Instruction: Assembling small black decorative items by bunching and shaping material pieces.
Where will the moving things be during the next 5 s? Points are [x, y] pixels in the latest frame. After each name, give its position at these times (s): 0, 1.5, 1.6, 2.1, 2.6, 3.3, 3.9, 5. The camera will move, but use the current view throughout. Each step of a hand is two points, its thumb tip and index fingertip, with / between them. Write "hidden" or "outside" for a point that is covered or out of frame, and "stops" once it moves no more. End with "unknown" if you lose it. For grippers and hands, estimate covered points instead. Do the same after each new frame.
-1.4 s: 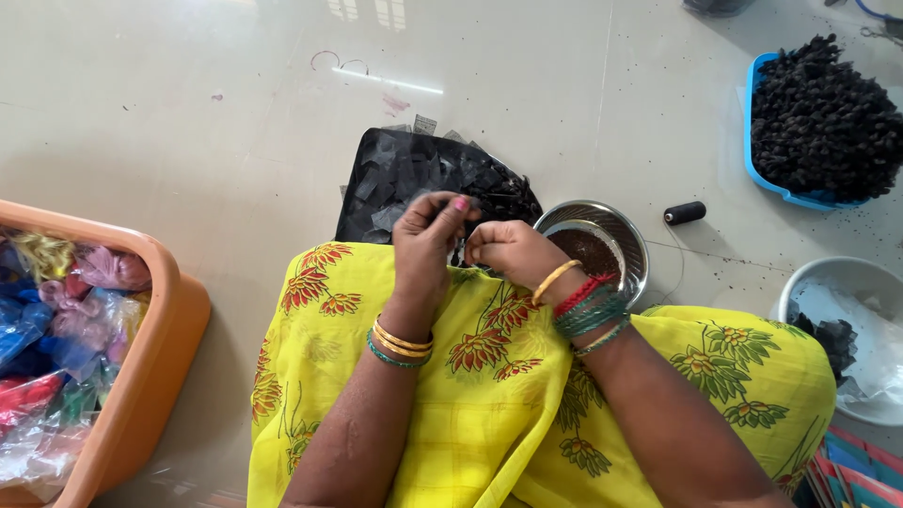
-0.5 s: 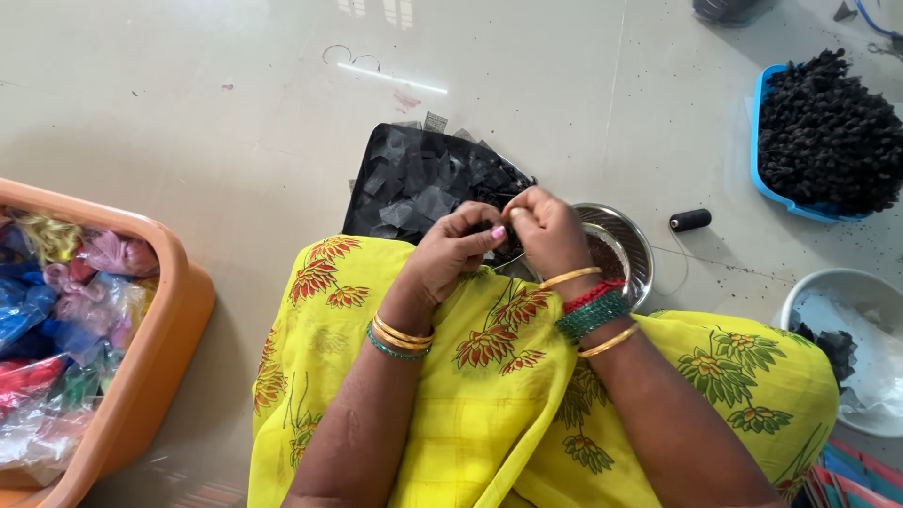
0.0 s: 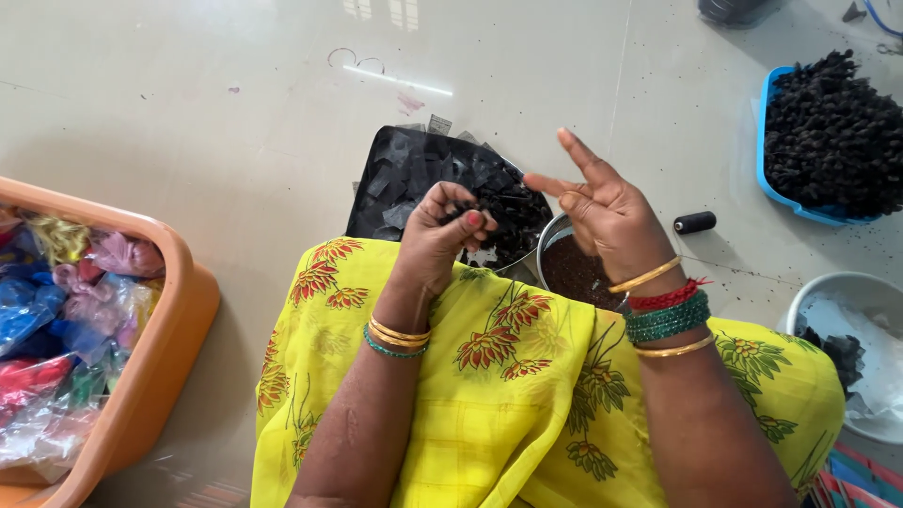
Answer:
bunch of small black fabric buds: [463, 213] [430, 195] [431, 195] [463, 214] [449, 200] [444, 197] [452, 212] [484, 252]
left hand: [478, 210]/[469, 201] [428, 189]/[430, 184] [427, 191]/[430, 185] [463, 212]/[458, 201] [447, 200]/[445, 189] [447, 190]/[449, 188] [468, 204]/[466, 208] [492, 268]/[494, 258]
right hand: [561, 201]/[547, 160] [628, 183]/[655, 120] [589, 204]/[571, 156] [488, 254]/[507, 158] [502, 262]/[458, 208] [618, 195]/[624, 152] [624, 204]/[608, 178] [688, 263]/[662, 235]

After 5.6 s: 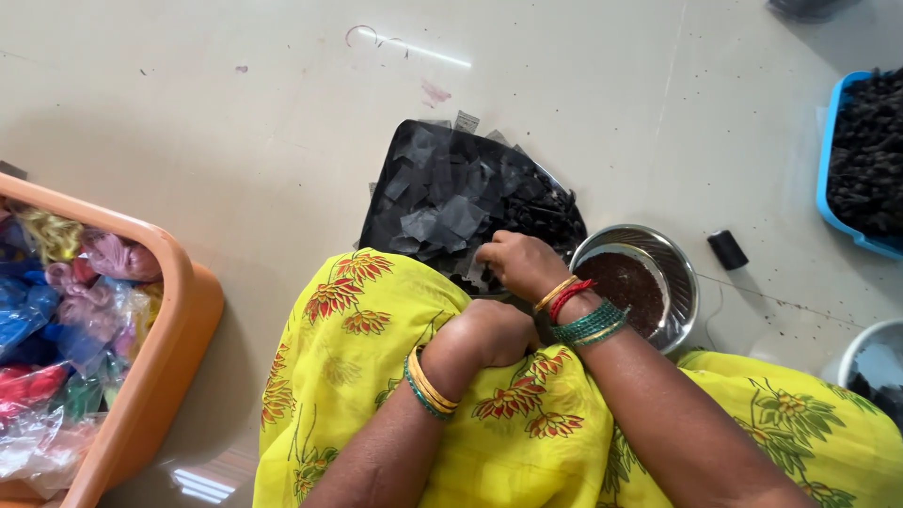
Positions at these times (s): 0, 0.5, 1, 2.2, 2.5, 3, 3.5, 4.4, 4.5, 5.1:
bunch of small black fabric buds: hidden hidden [523, 309] [505, 264] [495, 244] [504, 250] [501, 246] [515, 257] [518, 266] [488, 255]
small black fabric bud: hidden hidden [543, 230] [518, 265] hidden hidden hidden hidden hidden hidden
left hand: [522, 349]/[536, 352] [519, 353]/[534, 355] [532, 328]/[534, 315] [517, 270]/[517, 263] [498, 247]/[497, 240] [506, 252]/[504, 248] [504, 245]/[505, 239] [520, 259]/[520, 252] [521, 270]/[523, 261] [507, 253]/[497, 245]
right hand: [495, 263]/[481, 259] [504, 272]/[504, 268] [539, 242]/[544, 231] [531, 274]/[531, 267] [545, 271]/[539, 264] [562, 241]/[568, 253] [518, 267]/[515, 270] [519, 262]/[523, 260] [534, 252]/[540, 248] [618, 255]/[614, 187]

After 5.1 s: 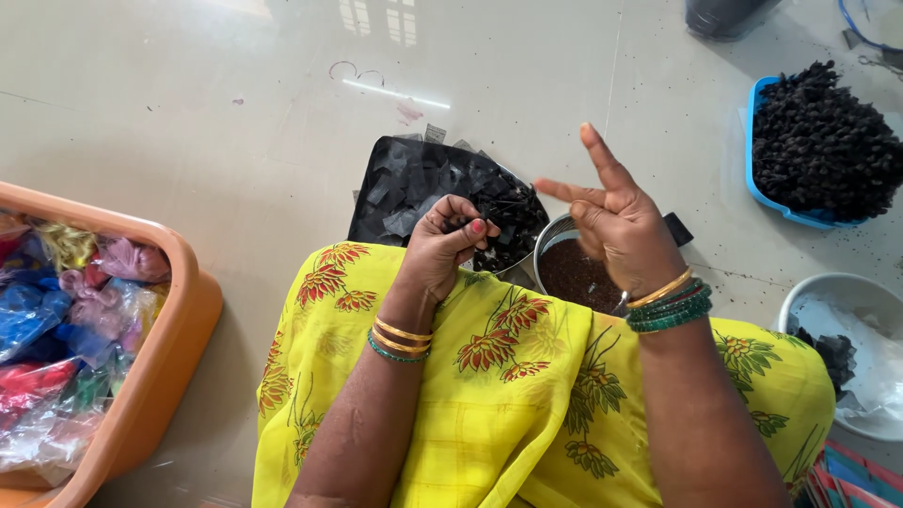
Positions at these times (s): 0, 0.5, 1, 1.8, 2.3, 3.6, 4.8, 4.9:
bunch of small black fabric buds: [464, 223] [474, 225] [457, 206] [447, 208] [470, 223] [447, 202] [461, 214] [470, 233]
left hand: [480, 221]/[472, 215] [487, 226]/[476, 221] [460, 208]/[465, 193] [444, 200]/[448, 189] [478, 221]/[473, 222] [441, 202]/[442, 195] [466, 211]/[470, 210] [488, 233]/[485, 233]
right hand: [571, 209]/[563, 151] [509, 256]/[516, 168] [508, 258]/[469, 210] [564, 287]/[512, 276] [502, 273]/[494, 182] [548, 247]/[542, 165] [664, 221]/[647, 174] [669, 241]/[638, 215]

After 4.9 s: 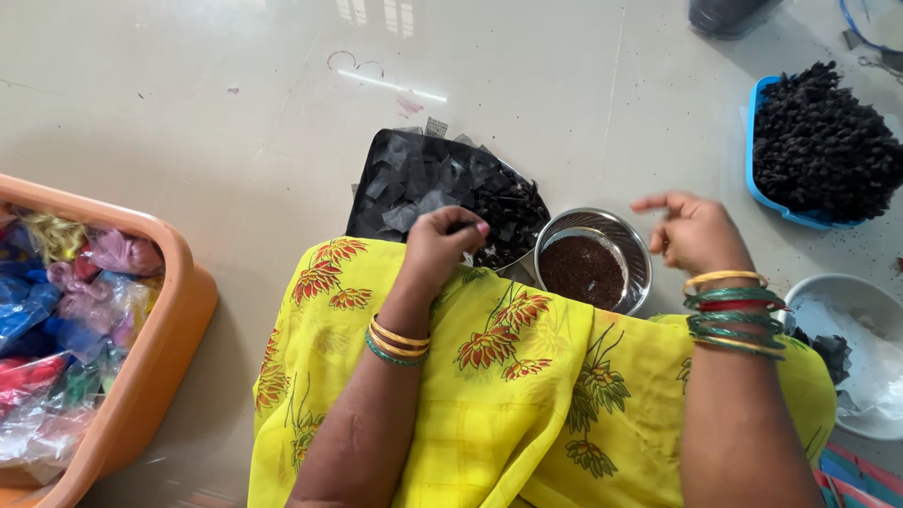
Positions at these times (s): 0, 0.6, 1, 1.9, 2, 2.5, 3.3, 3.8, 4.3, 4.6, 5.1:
bunch of small black fabric buds: [467, 227] hidden hidden [470, 223] [471, 223] [476, 222] [475, 215] [468, 206] [472, 211] [477, 213] [461, 206]
left hand: [485, 227]/[482, 227] [486, 304]/[491, 306] [485, 300]/[497, 302] [475, 219]/[471, 222] [475, 220]/[472, 223] [479, 223]/[478, 220] [475, 212]/[475, 207] [480, 205]/[477, 200] [475, 210]/[473, 203] [489, 213]/[489, 208] [475, 204]/[466, 196]
right hand: [667, 236]/[635, 209] [505, 241]/[502, 239] [483, 242]/[484, 237] [494, 227]/[491, 220] [492, 230]/[493, 223] [497, 228]/[488, 205] [485, 225]/[480, 228] [512, 198]/[507, 202] [499, 204]/[496, 207] [526, 186]/[519, 191] [580, 179]/[582, 125]

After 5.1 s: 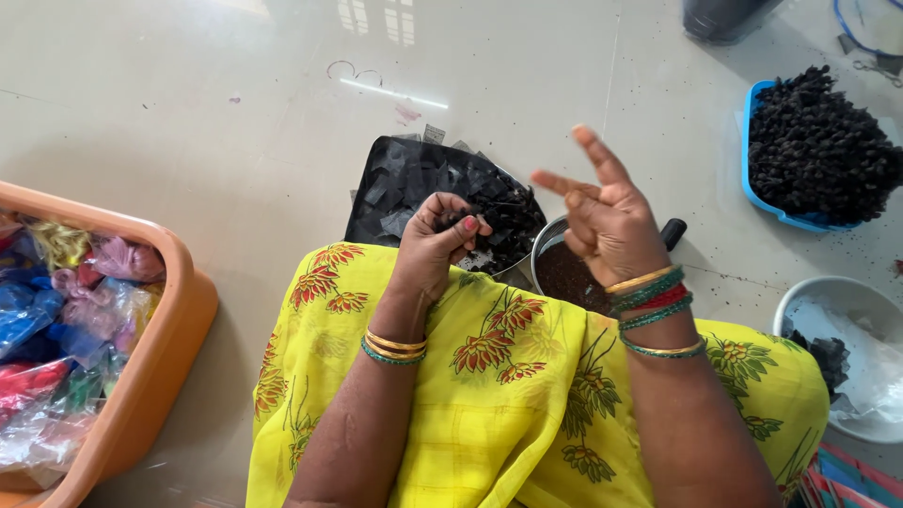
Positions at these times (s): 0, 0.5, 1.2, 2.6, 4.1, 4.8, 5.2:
bunch of small black fabric buds: [459, 219] [456, 223] [445, 211] [439, 210] [441, 217] [498, 302] [488, 284]
left hand: [473, 217]/[464, 210] [468, 220]/[459, 212] [445, 205]/[447, 199] [437, 205]/[438, 198] [445, 209]/[447, 204] [493, 311]/[501, 304] [490, 322]/[503, 319]
right hand: [577, 192]/[578, 139] [501, 266]/[498, 173] [554, 224]/[551, 179] [547, 225]/[537, 188] [504, 253]/[473, 207] [628, 218]/[627, 183] [509, 261]/[512, 264]

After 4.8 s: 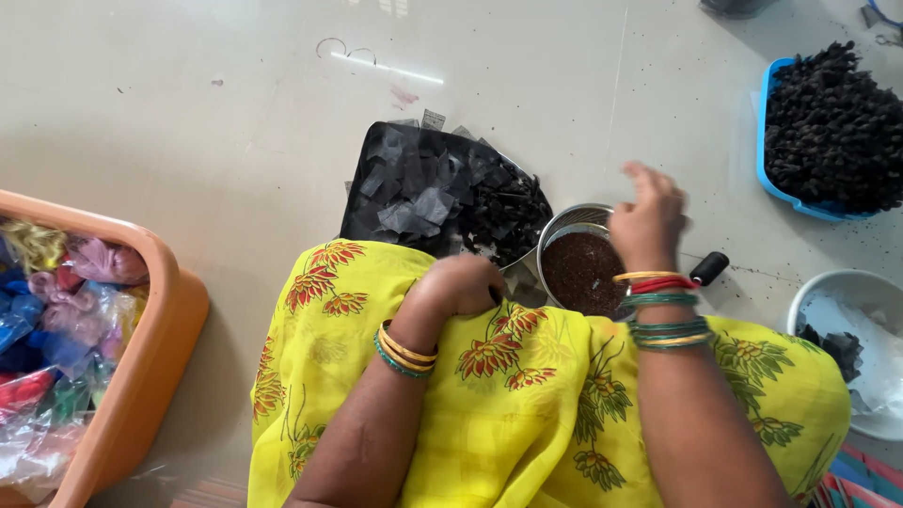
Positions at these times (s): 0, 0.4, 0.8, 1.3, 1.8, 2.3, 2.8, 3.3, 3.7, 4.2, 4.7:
bunch of small black fabric buds: [495, 294] [485, 275] [474, 256] [459, 229] [472, 240] [461, 218] [449, 205] [475, 226] [470, 218] [474, 229] [452, 221]
small black fabric bud: hidden hidden hidden [510, 221] [483, 239] hidden hidden hidden hidden hidden hidden
left hand: [490, 303]/[499, 296] [487, 314]/[501, 311] [488, 309]/[504, 303] [470, 223]/[466, 224] [482, 241]/[480, 238] [466, 219]/[461, 215] [447, 204]/[446, 199] [491, 227]/[484, 226] [467, 215]/[466, 209] [489, 228]/[487, 224] [463, 217]/[454, 211]
right hand: [629, 205]/[629, 168] [505, 251]/[509, 254] [503, 237]/[504, 233] [524, 213]/[517, 211] [494, 239]/[492, 235] [519, 229]/[514, 231] [480, 264]/[475, 268] [546, 195]/[538, 200] [482, 249]/[474, 251] [543, 211]/[537, 213] [538, 295]/[506, 295]

